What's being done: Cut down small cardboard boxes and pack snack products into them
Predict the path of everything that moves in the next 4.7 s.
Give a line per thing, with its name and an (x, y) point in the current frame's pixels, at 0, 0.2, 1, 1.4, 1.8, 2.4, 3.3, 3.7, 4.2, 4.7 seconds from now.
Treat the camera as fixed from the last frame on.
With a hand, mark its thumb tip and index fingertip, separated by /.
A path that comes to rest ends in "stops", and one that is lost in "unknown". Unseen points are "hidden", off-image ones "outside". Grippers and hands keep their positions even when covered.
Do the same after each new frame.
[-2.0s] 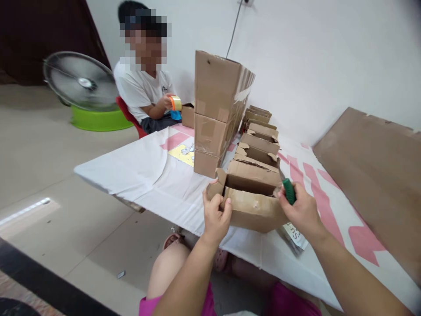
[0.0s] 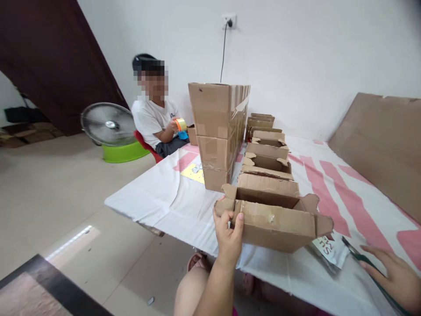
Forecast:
open small cardboard box: (273, 219) (273, 220) (268, 217) (266, 216) (264, 213) (267, 222) (266, 217) (268, 219) (253, 208) (266, 228)
green utility knife: (363, 260) (364, 278) stops
left hand: (238, 212)/(237, 224) (238, 213)/(239, 218) (233, 220)/(232, 215) (234, 223)/(237, 205) (253, 233)/(265, 215) (258, 233)/(263, 229) (257, 224)/(261, 211) (258, 223)/(262, 213) (265, 224)/(262, 213) (254, 220)/(250, 207)
right hand: (358, 260)/(358, 250) (346, 248)/(344, 230) unknown

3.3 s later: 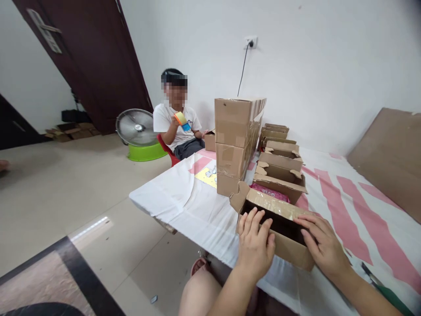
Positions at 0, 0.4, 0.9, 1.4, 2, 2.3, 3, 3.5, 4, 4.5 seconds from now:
open small cardboard box: (278, 228) (279, 230) (264, 217) (278, 239) (279, 238) (279, 239) (278, 239) (276, 226) (275, 217) (275, 217)
white snack pouch: (341, 280) (341, 280) (341, 280) (341, 280) (341, 280) (341, 280) (341, 280) (341, 280) (341, 280) (345, 266)
left hand: (268, 233)/(273, 221) (270, 232)/(274, 223) (276, 235)/(274, 223) (266, 229)/(262, 216) (263, 231)/(262, 211) (263, 231)/(262, 211) (262, 229)/(263, 211) (268, 231)/(264, 217) (269, 232)/(266, 212) (269, 230)/(264, 210)

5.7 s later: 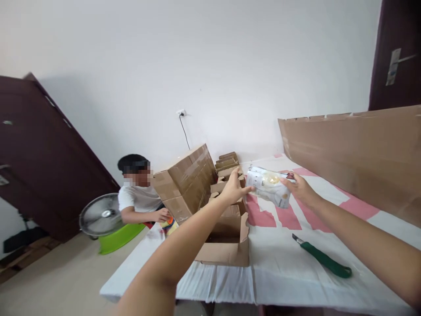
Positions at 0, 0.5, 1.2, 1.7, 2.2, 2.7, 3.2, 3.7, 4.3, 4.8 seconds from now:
white snack pouch: (268, 185) (287, 224) (211, 276) (213, 264) stops
left hand: (254, 190)/(240, 168) (272, 227)/(256, 200) (203, 281)/(192, 263) (203, 264)/(197, 256) (214, 262)/(200, 251) (216, 263)/(201, 254) (216, 265)/(201, 255) stops
right hand: (279, 179)/(282, 178) (298, 228)/(291, 212) (270, 266)/(268, 266) (267, 278)/(267, 277) (267, 279)/(266, 279) (267, 279)/(266, 279) (268, 279)/(267, 279) (267, 278)/(266, 280) (268, 280)/(266, 273) (266, 278)/(266, 277)

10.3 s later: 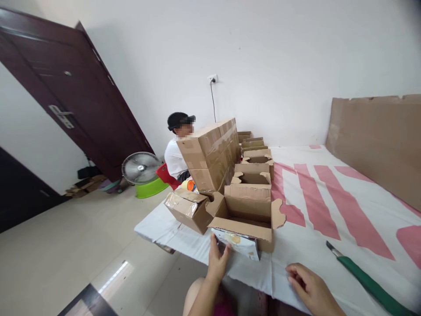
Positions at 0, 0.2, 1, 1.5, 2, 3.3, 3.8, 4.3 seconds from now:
open small cardboard box: (245, 217) (245, 217) (247, 215) (250, 200) (251, 189) stops
white snack pouch: (237, 244) (237, 244) (239, 241) (244, 221) (245, 208) (241, 233) (240, 224) (243, 209)
taped small cardboard box: (189, 210) (189, 210) (189, 210) (189, 210) (189, 210) (191, 219) (195, 223) (220, 235)
left hand: (228, 244)/(214, 229) (227, 244)/(214, 230) (231, 238)/(222, 231) (238, 221)/(229, 215) (239, 207)/(229, 202) (184, 216)/(179, 207) (187, 221)/(183, 210) (205, 233)/(205, 217)
right hand: (289, 276)/(286, 275) (289, 276)/(286, 275) (289, 276)/(286, 275) (289, 276)/(286, 276) (289, 275)/(286, 274) (274, 271)/(271, 255) (259, 229)/(257, 229) (259, 202)/(261, 201)

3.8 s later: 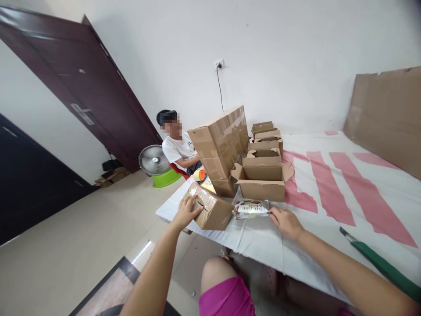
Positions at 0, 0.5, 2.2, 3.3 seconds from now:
white snack pouch: (251, 209) (254, 195) (257, 195) (255, 198)
taped small cardboard box: (209, 208) (233, 218) (296, 242) (298, 239)
left hand: (201, 206)/(197, 196) (218, 217)/(217, 202) (250, 199)/(247, 197) (253, 225)/(259, 220)
right hand: (270, 215)/(267, 214) (270, 189)/(272, 189) (341, 287)/(341, 246) (347, 269)/(337, 245)

